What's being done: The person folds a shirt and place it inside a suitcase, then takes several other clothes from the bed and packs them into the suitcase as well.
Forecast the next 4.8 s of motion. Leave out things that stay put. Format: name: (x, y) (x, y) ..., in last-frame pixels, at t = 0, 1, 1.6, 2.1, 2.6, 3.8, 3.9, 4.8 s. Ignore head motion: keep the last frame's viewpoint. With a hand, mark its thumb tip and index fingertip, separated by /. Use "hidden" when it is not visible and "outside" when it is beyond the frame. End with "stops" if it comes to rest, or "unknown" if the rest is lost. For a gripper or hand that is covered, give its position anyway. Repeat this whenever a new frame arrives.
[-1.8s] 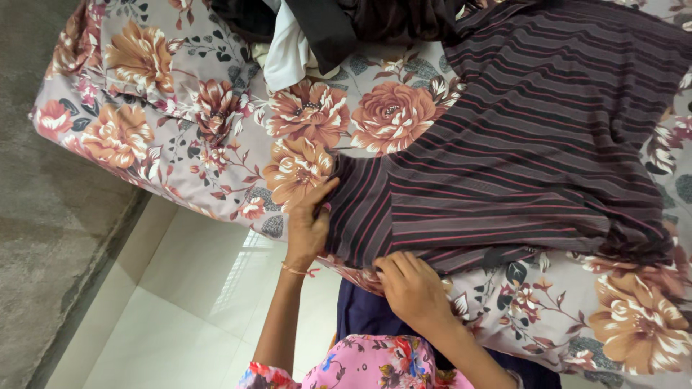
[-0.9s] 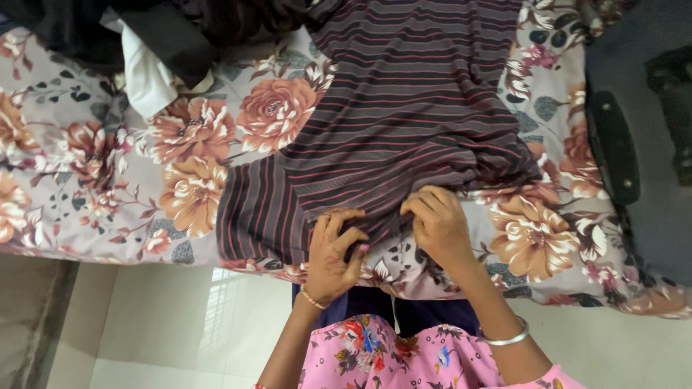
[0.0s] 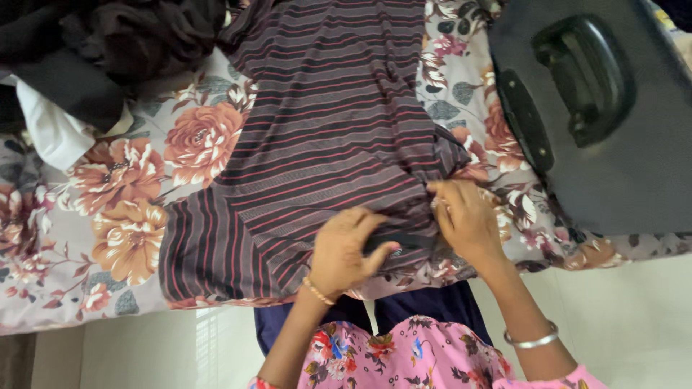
dark striped T-shirt: (322, 146) (328, 143) (343, 152) (330, 155) (339, 139) (334, 159) (342, 157) (361, 149)
left hand: (394, 246)/(380, 222) (437, 224)/(436, 190) (480, 275)/(465, 223) (518, 197)/(496, 180) (496, 195)/(493, 182) (509, 180)/(521, 174) (519, 174)/(527, 164) (394, 227)/(380, 184)
right hand: (434, 206)/(429, 192) (466, 163)/(483, 144) (500, 208)/(536, 177) (501, 242)/(530, 204) (487, 243)/(517, 223) (505, 242)/(505, 221) (504, 247)/(503, 220) (426, 208)/(451, 169)

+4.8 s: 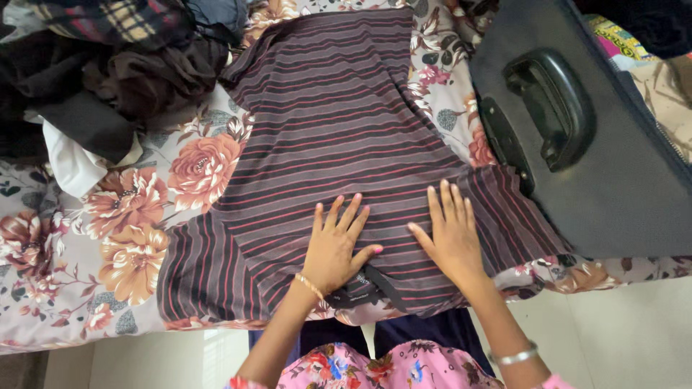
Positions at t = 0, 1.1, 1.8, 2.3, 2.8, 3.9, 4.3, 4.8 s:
dark striped T-shirt: (346, 173) (342, 167) (327, 146) (318, 138) (345, 160) (337, 140) (334, 144) (344, 162)
left hand: (380, 248)/(366, 206) (401, 61)/(398, 43) (410, 38)/(400, 35) (402, 29)/(403, 27) (314, 80)/(303, 58) (223, 43)/(221, 31) (250, 69)/(239, 46) (268, 102)/(247, 77)
right hand: (412, 228)/(435, 189) (428, 119)/(440, 115) (397, 85)/(406, 73) (395, 73)/(408, 50) (315, 95)/(319, 65) (258, 33)/(260, 13) (252, 60)/(250, 37) (271, 92)/(272, 62)

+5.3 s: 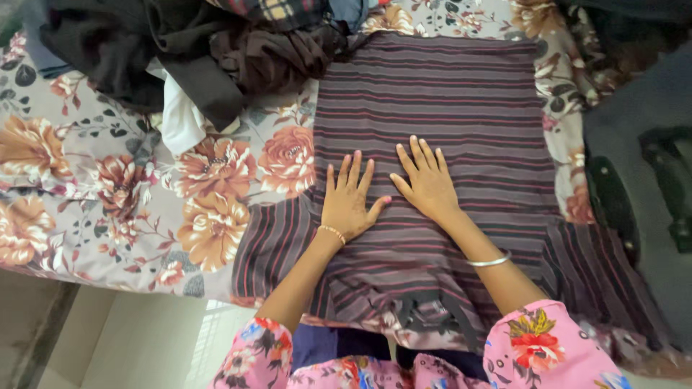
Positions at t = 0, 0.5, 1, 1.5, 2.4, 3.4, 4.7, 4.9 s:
dark striped T-shirt: (438, 189) (427, 196) (429, 199) (443, 195) (452, 187) (444, 158) (446, 174) (449, 173)
left hand: (388, 201)/(368, 161) (312, 230)/(289, 204) (288, 231)/(272, 223) (394, 253)/(386, 218) (374, 155)/(350, 144) (349, 103)/(330, 84) (396, 131)/(384, 119) (388, 151)/(376, 131)
right hand: (393, 179)/(401, 145) (333, 234)/(339, 195) (306, 245)/(304, 218) (384, 206)/(379, 196) (389, 206)/(391, 180) (328, 73)/(338, 66) (383, 75)/(395, 52) (380, 115)/(385, 90)

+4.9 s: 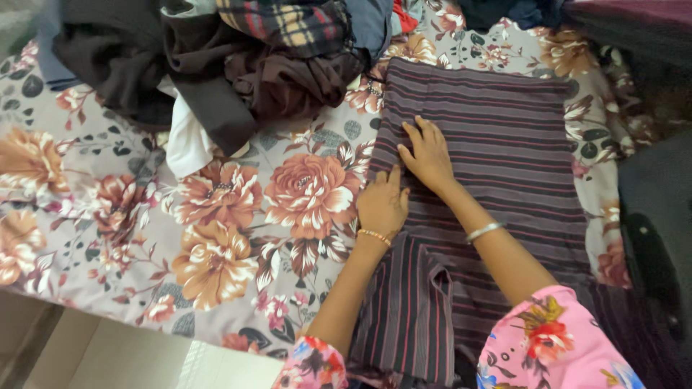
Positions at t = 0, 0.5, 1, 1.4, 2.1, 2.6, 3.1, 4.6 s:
dark striped T-shirt: (470, 221) (478, 243) (480, 263) (473, 255) (469, 257) (468, 271) (469, 278) (463, 254)
left hand: (407, 192)/(395, 170) (431, 290)/(410, 250) (448, 320)/(449, 294) (413, 314)/(404, 305) (358, 350)/(347, 328) (367, 388)/(368, 351) (453, 386)/(418, 336) (604, 385)/(601, 334)
right hand: (401, 150)/(407, 125) (416, 249)/(417, 231) (449, 271)/(442, 274) (435, 310)/(431, 293) (419, 363)/(437, 331) (425, 366)/(436, 361) (423, 327)/(434, 318) outside

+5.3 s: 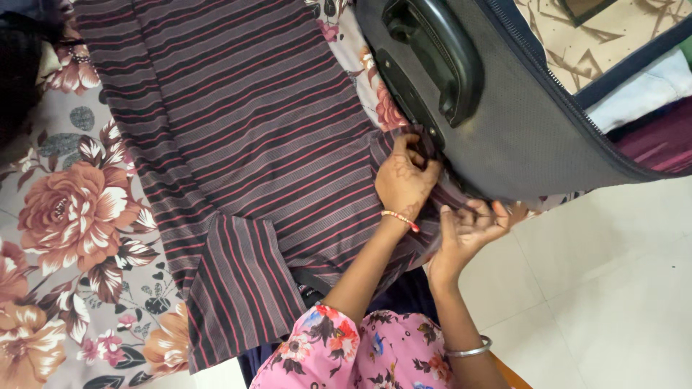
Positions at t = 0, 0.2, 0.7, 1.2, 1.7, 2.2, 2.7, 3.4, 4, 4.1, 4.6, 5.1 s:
dark striped T-shirt: (254, 157) (260, 166) (241, 189) (231, 198) (229, 201) (236, 195) (236, 194) (227, 169) (237, 141) (238, 142) (251, 132) (248, 134)
left hand: (437, 160)/(414, 140) (419, 165)/(410, 161) (338, 223)/(273, 185) (256, 246)/(251, 216) (254, 273)/(234, 218) (269, 288)/(226, 246) (289, 238)/(264, 208) (267, 129)/(257, 112) (255, 29)/(236, 19) (254, 14)/(236, 10) outside outside
right hand: (444, 210)/(493, 202) (427, 214)/(452, 197) (334, 272)/(326, 259) (295, 297)/(280, 286) (285, 298)/(284, 282) (339, 288)/(327, 253) (309, 256)/(303, 227) (283, 136)/(274, 111) (257, 32)/(256, 8) (257, 14)/outside (228, 8)/outside (229, 2)/outside

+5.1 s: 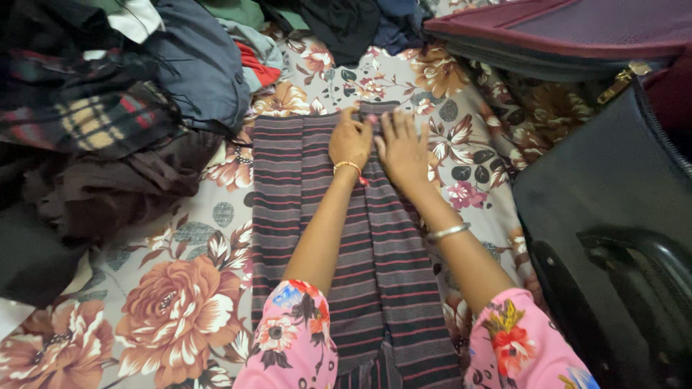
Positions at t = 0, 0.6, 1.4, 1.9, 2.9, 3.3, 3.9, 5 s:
dark striped T-shirt: (348, 254) (352, 263) (361, 256) (362, 315) (362, 346) (369, 334) (371, 347) outside
left hand: (367, 120)/(354, 108) (333, 180)/(288, 143) (298, 146)/(286, 134) (281, 248)/(279, 200) (323, 280)/(309, 234) (361, 258)/(334, 212) (300, 266)/(252, 246) outside
right hand: (381, 138)/(390, 114) (352, 174)/(362, 136) (381, 138)/(384, 124) (406, 226)/(395, 203) (452, 298)/(416, 268) (350, 248)/(354, 206) (409, 251)/(431, 219) (469, 379)/(457, 343)

